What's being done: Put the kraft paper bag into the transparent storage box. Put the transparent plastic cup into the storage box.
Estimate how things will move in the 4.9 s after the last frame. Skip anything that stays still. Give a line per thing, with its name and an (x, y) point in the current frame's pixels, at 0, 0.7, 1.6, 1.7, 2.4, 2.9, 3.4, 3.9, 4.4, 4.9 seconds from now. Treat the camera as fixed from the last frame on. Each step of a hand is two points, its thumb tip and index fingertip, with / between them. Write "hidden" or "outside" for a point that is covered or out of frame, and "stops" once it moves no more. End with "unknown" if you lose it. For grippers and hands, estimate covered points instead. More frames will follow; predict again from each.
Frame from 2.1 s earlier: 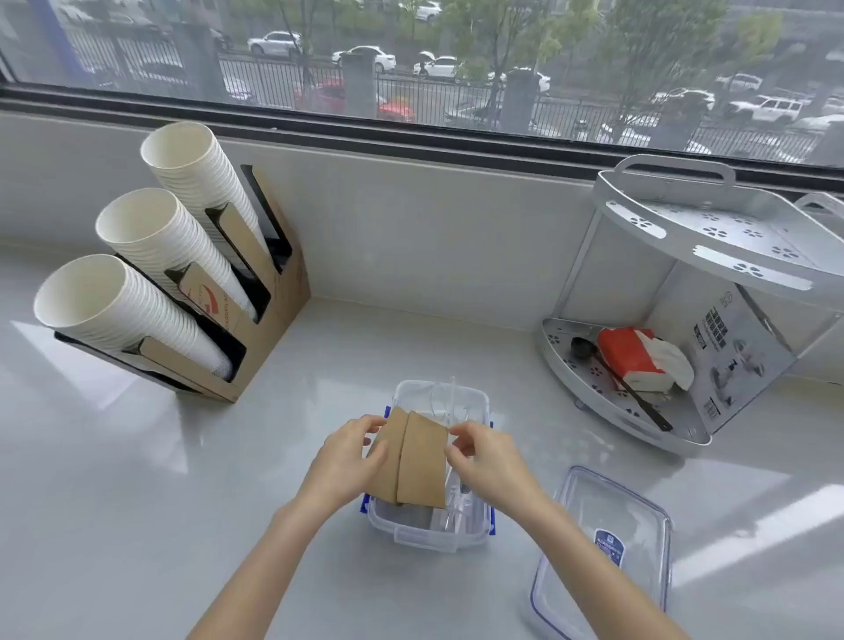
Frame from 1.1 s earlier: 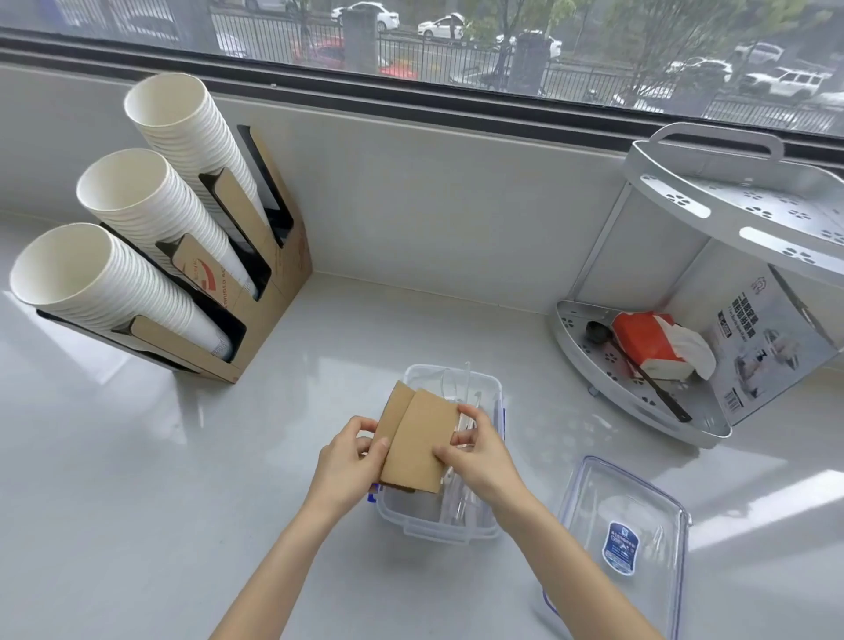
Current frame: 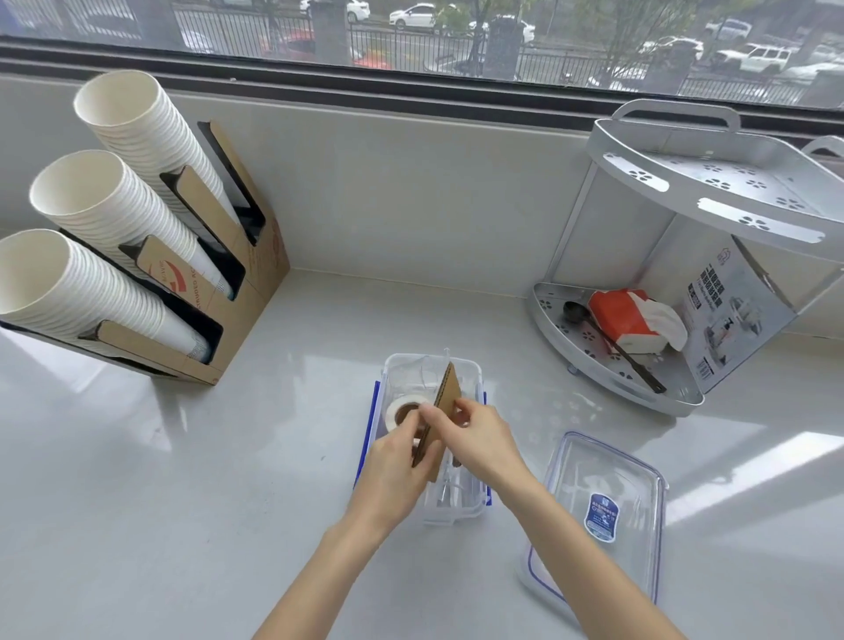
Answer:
brown kraft paper bag: (443, 412) (470, 404) (499, 417) (496, 420) (472, 438) (472, 445) (469, 466) stops
small transparent plastic cup: hidden hidden hidden hidden hidden hidden (400, 465) (401, 458) (394, 440) (407, 441)
small transparent plastic cup: hidden hidden hidden hidden hidden hidden hidden (440, 471) (447, 464) (446, 412)
left hand: (440, 432)/(444, 408) (490, 457)/(475, 397) (476, 462)/(472, 416) (475, 465)/(472, 425) (461, 459)/(458, 431) (459, 453)/(456, 415) (417, 472)/(405, 417) (413, 466)/(403, 417) (406, 455)/(394, 405) (422, 462)/(414, 404)
right hand: (429, 399)/(434, 414) (478, 401)/(477, 419) (503, 406)/(517, 363) (500, 408)/(513, 365) (468, 432)/(472, 381) (464, 419)/(472, 388) (424, 480)/(429, 426) (441, 458)/(427, 431) (447, 434)/(436, 429) (471, 392)/(460, 381)

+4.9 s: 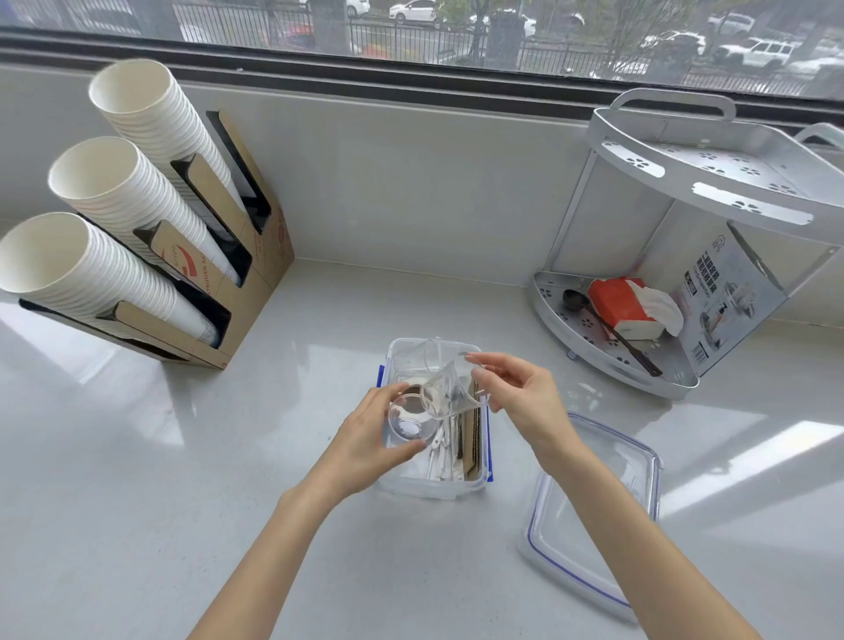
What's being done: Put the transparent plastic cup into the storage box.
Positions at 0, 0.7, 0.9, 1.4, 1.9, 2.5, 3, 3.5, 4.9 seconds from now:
small transparent plastic cup: (411, 417) (420, 412) (443, 391) (465, 374) (466, 373) (447, 351) (421, 394) (462, 390) (423, 408)
small transparent plastic cup: (450, 388) (425, 405) (446, 387) (466, 369) (468, 368) (450, 347) (421, 390) (464, 385) (424, 402)
small transparent plastic cup: (417, 360) (417, 360) (417, 360) (428, 355) (431, 355) (410, 384) (418, 400) (459, 395) (420, 415)
white label roll: (414, 395) (414, 395) (414, 395) (414, 395) (414, 395) (414, 395) (414, 395) (414, 400) (416, 366)
left hand: (427, 436)/(418, 383) (443, 433)/(436, 384) (428, 392)/(420, 356) (439, 372)/(429, 331) (431, 362)/(425, 329) (424, 395)/(416, 353) (424, 414)/(413, 377) (417, 415)/(413, 381) (420, 406)/(422, 384)
right hand: (473, 370)/(463, 359) (441, 396)/(435, 393) (464, 377)/(454, 375) (483, 361)/(480, 362) (485, 359)/(480, 360) (466, 344)/(459, 344) (435, 382)/(435, 378) (484, 381)/(473, 380) (444, 395)/(433, 397)

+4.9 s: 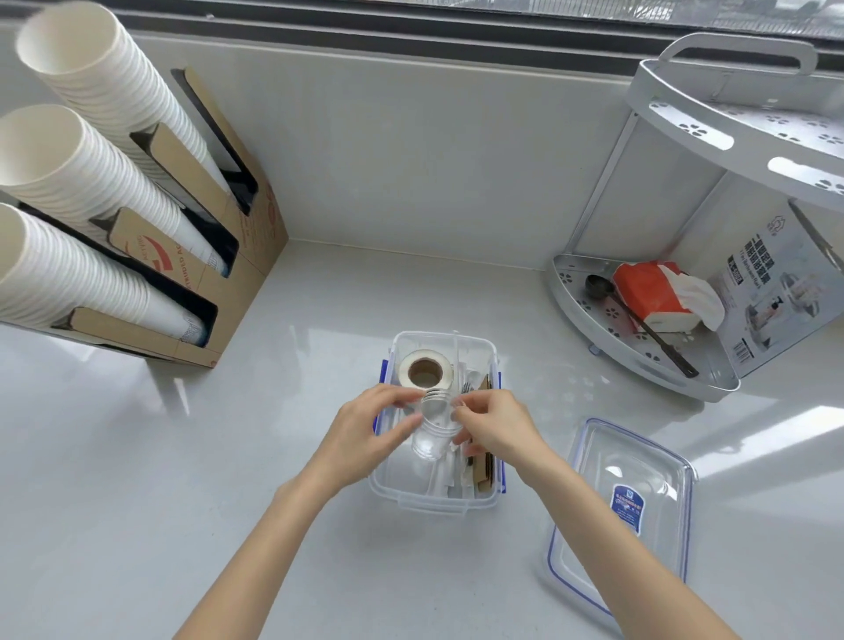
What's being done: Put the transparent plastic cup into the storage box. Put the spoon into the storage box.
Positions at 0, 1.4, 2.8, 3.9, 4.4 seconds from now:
small transparent plastic cup: (434, 422) (418, 459) stops
small transparent plastic cup: (435, 417) (418, 456) stops
small transparent plastic cup: (431, 430) (417, 466) stops
black spoon in clear wrapper: (470, 425) (470, 425) (470, 425) (470, 423) (437, 405)
left hand: (432, 423)/(433, 395) (436, 411)/(435, 391) (466, 393)/(464, 357) (473, 374)/(471, 375) (432, 355)/(433, 358)
right hand: (458, 405)/(445, 406) (487, 396)/(468, 388) (504, 395)/(484, 386) (503, 389)/(485, 381) (464, 380)/(464, 370)

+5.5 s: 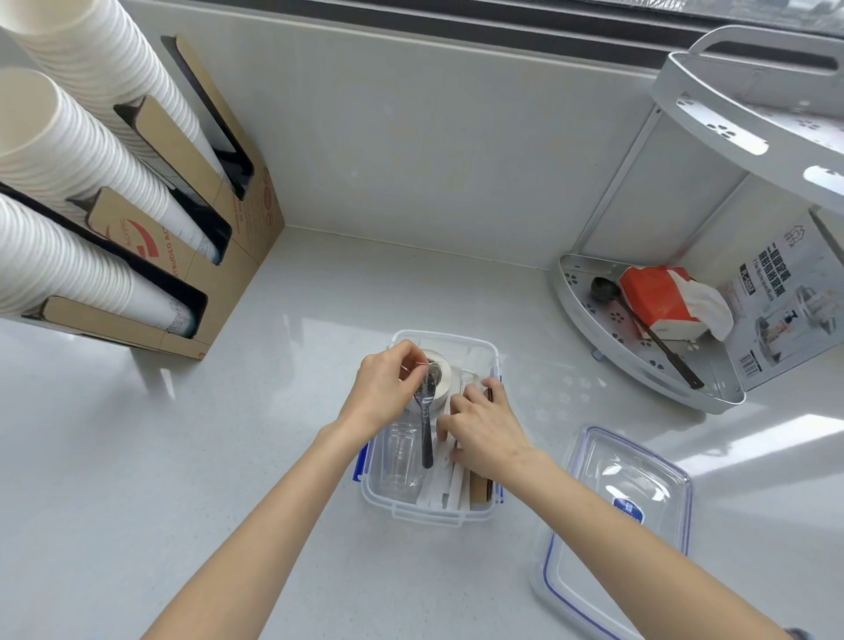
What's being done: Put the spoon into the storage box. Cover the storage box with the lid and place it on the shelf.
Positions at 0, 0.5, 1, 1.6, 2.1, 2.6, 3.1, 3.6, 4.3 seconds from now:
black spoon in clear wrapper: (427, 412) (426, 414) (431, 412) (450, 452) stops
white wrapped straws: (450, 455) (454, 460) (467, 462) stops
left hand: (423, 360)/(424, 363) (421, 358)/(422, 360) (421, 357)/(424, 356) (451, 400)/(460, 373) (445, 397)/(455, 370) (436, 425)/(435, 413) (433, 428)/(437, 417) (485, 444)/(491, 428) (582, 524)/(557, 485)
right hand: (455, 429)/(441, 417) (465, 471)/(455, 460) (479, 391)/(467, 389) (481, 473)/(460, 465) (483, 481)/(463, 487) (482, 443)/(484, 411) (481, 446)/(480, 415) (545, 446)/(540, 407) (674, 548)/(687, 547)

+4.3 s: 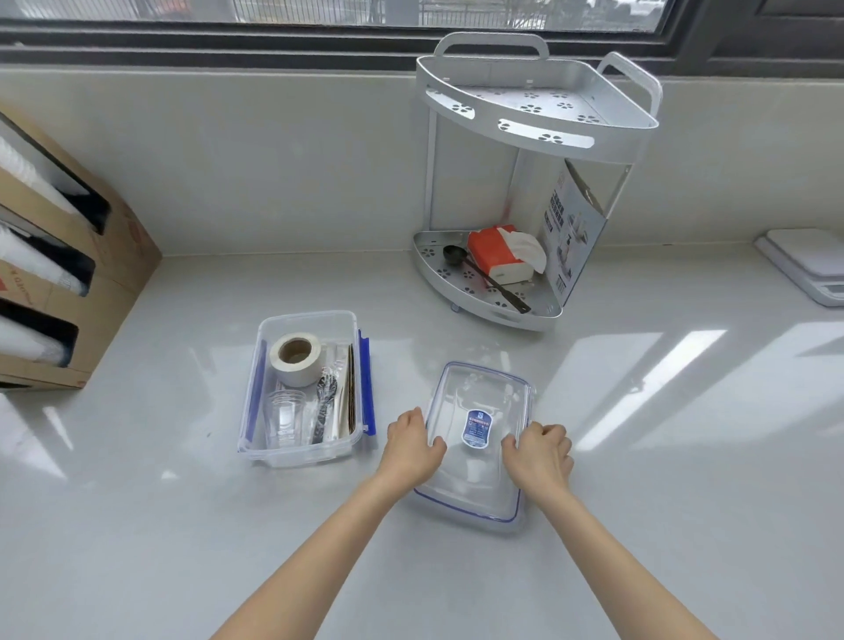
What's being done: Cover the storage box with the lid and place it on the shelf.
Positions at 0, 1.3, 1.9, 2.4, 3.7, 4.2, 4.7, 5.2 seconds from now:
transparent storage box with blue latches: (306, 388) (306, 388) (306, 388) (306, 388) (339, 411) stops
clear lid with blue trim and label: (475, 438) (350, 368) (310, 376) (310, 376) (341, 392) stops
left hand: (436, 434)/(420, 413) (293, 376)/(290, 351) (253, 390)/(246, 370) (256, 387)/(250, 369) (292, 401)/(281, 408) (290, 403)/(285, 405) (286, 406)/(290, 399) (281, 401)/(285, 384)
right hand: (514, 435)/(531, 435) (398, 359)/(402, 343) (348, 365)/(347, 351) (347, 365)/(359, 346) (375, 389)/(395, 385) (383, 387)/(398, 382) (380, 388)/(396, 383) (380, 385)/(403, 368)

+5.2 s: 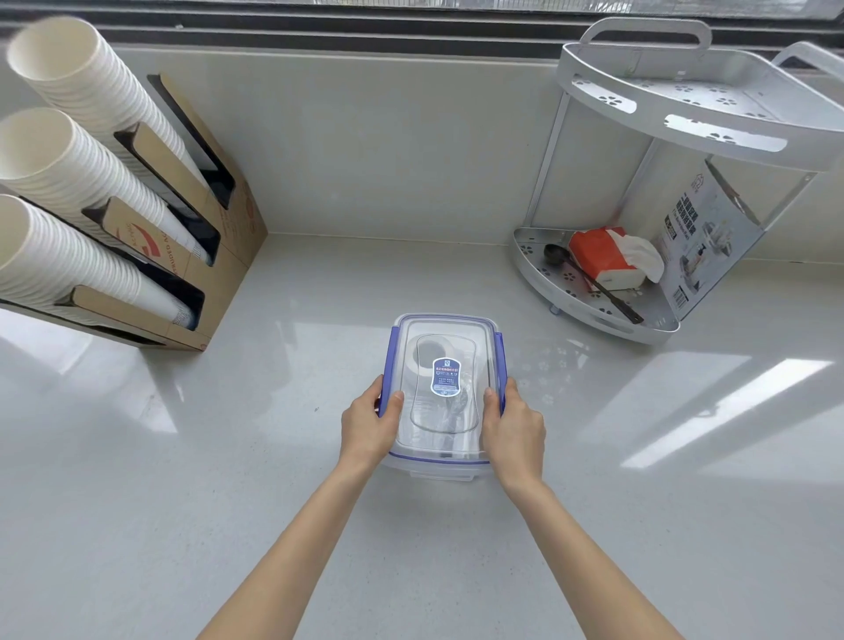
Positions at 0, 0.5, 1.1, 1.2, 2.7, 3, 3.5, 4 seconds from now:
transparent storage box with blue latches: (444, 404) (445, 405) (472, 362) (478, 352) outside outside outside (748, 51)
clear lid with blue trim and label: (446, 385) (446, 384) (468, 333) (473, 321) outside outside outside (722, 27)
white label roll: (430, 355) (430, 355) (446, 312) (450, 301) hidden hidden hidden hidden
left hand: (397, 387)/(397, 370) (402, 394)/(393, 388) (418, 342)/(417, 345) (425, 324)/(418, 328) outside outside outside/(740, 13) (729, 45)/(698, 70)
right hand: (494, 383)/(512, 368) (492, 390)/(505, 387) (522, 336)/(517, 351) (531, 320)/(528, 348) outside outside outside (774, 1)/(759, 15)

